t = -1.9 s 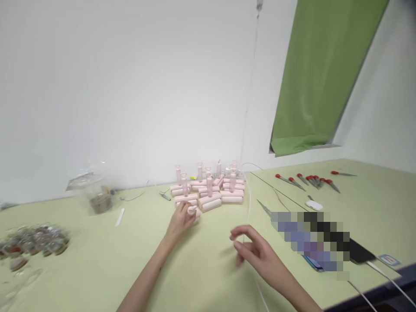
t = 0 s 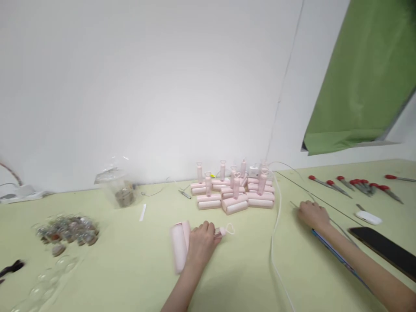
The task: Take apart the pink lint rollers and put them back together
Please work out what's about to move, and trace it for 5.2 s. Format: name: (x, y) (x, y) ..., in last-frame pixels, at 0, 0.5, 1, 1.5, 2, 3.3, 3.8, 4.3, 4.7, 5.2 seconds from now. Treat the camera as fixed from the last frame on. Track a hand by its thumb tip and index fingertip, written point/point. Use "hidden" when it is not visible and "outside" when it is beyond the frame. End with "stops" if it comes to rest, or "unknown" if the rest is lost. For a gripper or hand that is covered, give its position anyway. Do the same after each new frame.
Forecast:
pink lint roller frame: (186, 241) (185, 241) (191, 247) (200, 251) (206, 272) (243, 223) (230, 246) (220, 271) (205, 246) (213, 230)
white adhesive roll: hidden hidden hidden hidden hidden (235, 215) (220, 245) (217, 250) (198, 235) (207, 237)
translucent pink roller handle: (216, 232) (219, 232) (228, 239) (236, 251) (233, 258) (257, 232) (240, 245) (242, 274) (258, 219) (268, 232)
pink ring cap: (227, 230) (227, 229) (237, 236) (242, 243) (249, 231) stops
thin metal prying tool: (296, 206) (248, 245) (253, 246) (236, 231) (260, 229) hidden hidden hidden hidden (237, 222)
left hand: (214, 232)/(212, 234) (216, 234)/(218, 235) (222, 239)/(225, 241) (229, 247)/(230, 251) (229, 245)/(219, 224) (169, 213)/(159, 204) (200, 220)/(197, 217) (228, 266)/(221, 249) (206, 233)/(201, 232) (209, 238)/(205, 232)
right hand: (295, 201)/(298, 206) (250, 246)/(251, 255) (251, 245)/(253, 250) (240, 223)/(244, 240) (263, 232)/(259, 221) (246, 233)/(247, 232) (239, 247)/(238, 248) (246, 277)/(249, 276) (257, 222)/(258, 220) (245, 232)/(241, 234)

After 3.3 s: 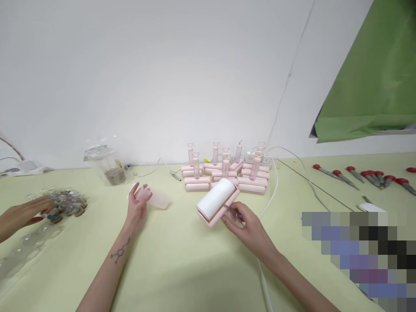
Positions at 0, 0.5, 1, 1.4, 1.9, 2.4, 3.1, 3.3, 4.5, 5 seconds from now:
pink lint roller frame: (223, 206) (208, 228) (193, 251) (183, 226) (194, 212) (201, 217) (215, 207) (212, 205) (211, 244) (211, 244)
white adhesive roll: (216, 198) (197, 227) (193, 231) (177, 216) (187, 218) (193, 224) (203, 208) (200, 203) (161, 199) (166, 203)
translucent pink roller handle: (235, 217) (217, 228) (214, 256) (243, 205) (248, 217) stops
thin metal prying tool: hidden hidden hidden hidden (217, 206) (206, 229) (220, 216) (221, 213) (177, 203) hidden
left hand: (150, 192)/(142, 184) (177, 201)/(178, 198) (200, 247)/(198, 231) (185, 214)/(181, 213) (188, 219)/(185, 214) (197, 225)/(193, 219) (213, 209)/(201, 206) (214, 206)/(203, 202) (165, 199)/(159, 194) (169, 203)/(165, 199)
right hand: (224, 217)/(226, 216) (217, 231)/(216, 232) (220, 259)/(222, 259) (242, 208)/(244, 206) (224, 216)/(221, 218) (209, 232)/(209, 238) (219, 217)/(220, 225) (220, 214)/(222, 219) (179, 205)/(178, 204) unknown

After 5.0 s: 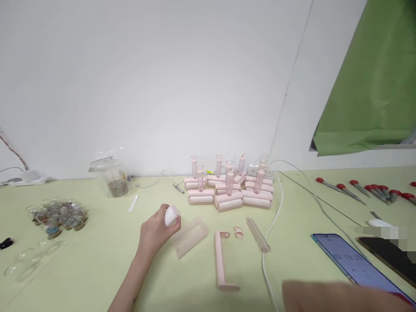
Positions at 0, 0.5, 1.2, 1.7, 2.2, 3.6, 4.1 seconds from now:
white adhesive roll: (171, 216) (175, 220) (182, 222) (190, 225) (185, 222) (194, 220) (181, 218)
thin metal prying tool: hidden hidden (198, 224) (204, 225) (199, 222) (211, 207) (371, 215)
left hand: (175, 216)/(170, 212) (177, 222)/(173, 211) (185, 224)/(186, 211) (189, 228)/(193, 214) (185, 225)/(187, 212) (201, 224)/(192, 205) (182, 226)/(181, 210)

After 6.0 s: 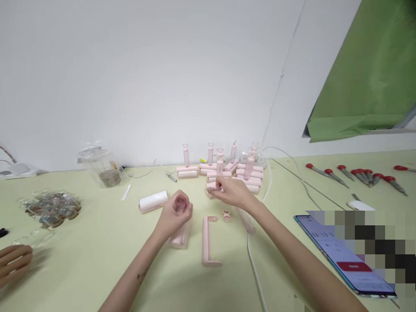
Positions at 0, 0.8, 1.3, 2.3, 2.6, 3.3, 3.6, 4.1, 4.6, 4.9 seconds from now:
pink lint roller frame: (181, 235) (192, 216) (185, 193) (186, 219) (190, 223) (184, 220) (187, 219) (193, 225) (192, 223) (195, 231)
white adhesive roll: hidden hidden hidden (174, 221) (179, 223) (174, 216) (175, 216) (180, 221) (175, 220) (167, 211)
translucent pink roller cover: hidden (193, 227) (184, 211) (187, 206) stops
translucent pink roller handle: (180, 206) (183, 189) (213, 176) (221, 196) (234, 205) stops
pink ring cap: (211, 192) hidden hidden hidden (203, 201) stops
thin metal prying tool: (214, 189) (197, 194) (205, 175) hidden hidden (191, 202) (188, 200) (189, 202) (194, 199) (203, 204)
left hand: (193, 204)/(187, 207) (193, 218)/(187, 201) (180, 211)/(170, 194) (181, 202)/(184, 207) (190, 209)/(185, 207) (189, 207)/(185, 204) (188, 205)/(180, 202) (193, 209)/(183, 209) (188, 206)/(175, 205) (175, 198)/(163, 198)
right hand: (211, 190)/(220, 192) (190, 203)/(196, 186) (198, 178)/(199, 184) (211, 191)/(223, 192) (218, 199)/(230, 200) (193, 204)/(189, 196) (192, 204)/(182, 192) (199, 210)/(193, 203) (207, 210)/(200, 204) (215, 212)/(208, 214)

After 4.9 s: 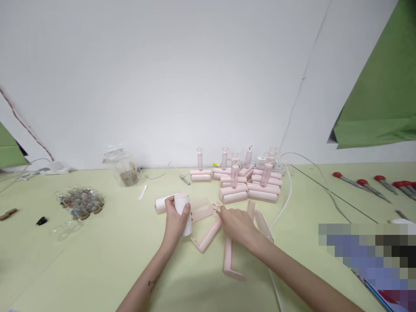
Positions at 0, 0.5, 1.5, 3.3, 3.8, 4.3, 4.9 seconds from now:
pink lint roller frame: (209, 236) (220, 239) stops
pink lint roller frame: (234, 192) (234, 192) (234, 192) (234, 192) (234, 192) (227, 188) (189, 240)
white adhesive roll: (183, 213) (188, 207) (187, 209) (204, 211) (163, 215) stops
translucent pink roller handle: (235, 176) (235, 176) (235, 176) (235, 176) (235, 176) (218, 173) (203, 229)
pink ring cap: hidden (235, 162) (235, 162) (235, 162) (235, 162) (224, 187) (209, 224)
thin metal prying tool: (217, 209) (207, 207) (204, 206) hidden hidden (259, 182) (201, 227)
left hand: (190, 201)/(179, 199) (196, 209)/(191, 196) (194, 211)/(190, 198) (201, 216)/(201, 205) (197, 203)/(192, 188) (225, 173)/(226, 173) (205, 230)/(206, 234)
right hand: (230, 218)/(223, 219) (211, 205)/(215, 218) (208, 207)/(211, 220) unknown

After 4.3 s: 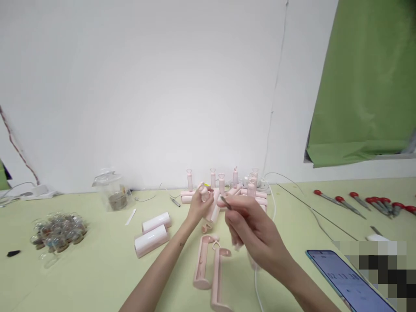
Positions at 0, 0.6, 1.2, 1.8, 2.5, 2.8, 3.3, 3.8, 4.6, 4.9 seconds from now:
pink lint roller frame: (214, 209) (175, 269) (180, 258) (164, 275) (164, 274) (175, 280) (190, 258) (200, 222) (175, 221) (180, 225)
translucent pink roller cover: hidden hidden hidden (174, 279) (174, 278) (179, 295) (184, 271) (176, 265) stops
translucent pink roller handle: (205, 194) (190, 255) (206, 280) (171, 232) (195, 240) (190, 235) (190, 235) (190, 235) hidden hidden
pink ring cap: (213, 209) (198, 250) (222, 267) (229, 232) (226, 232) (224, 232) hidden hidden hidden hidden
thin metal prying tool: (226, 203) (186, 252) (210, 236) (226, 226) (200, 224) (179, 266) (190, 243) (207, 219) (193, 230) (191, 231)
left hand: (211, 194)/(213, 194) (192, 256)/(193, 261) (200, 276)/(193, 284) (177, 218)/(175, 217) (174, 245)/(180, 236) (169, 265)/(168, 249) (181, 254)/(180, 238) (173, 257)/(166, 226) (182, 224)/(178, 219) (186, 233)/(183, 224)
right hand: (233, 215)/(222, 207) (187, 250)/(199, 248) (201, 257)/(217, 258) (226, 241)/(234, 231) (209, 226)/(209, 232) (169, 284)/(182, 260) (190, 254)/(196, 253) (198, 219)/(196, 220) (195, 232)/(197, 237) (193, 235)/(183, 221)

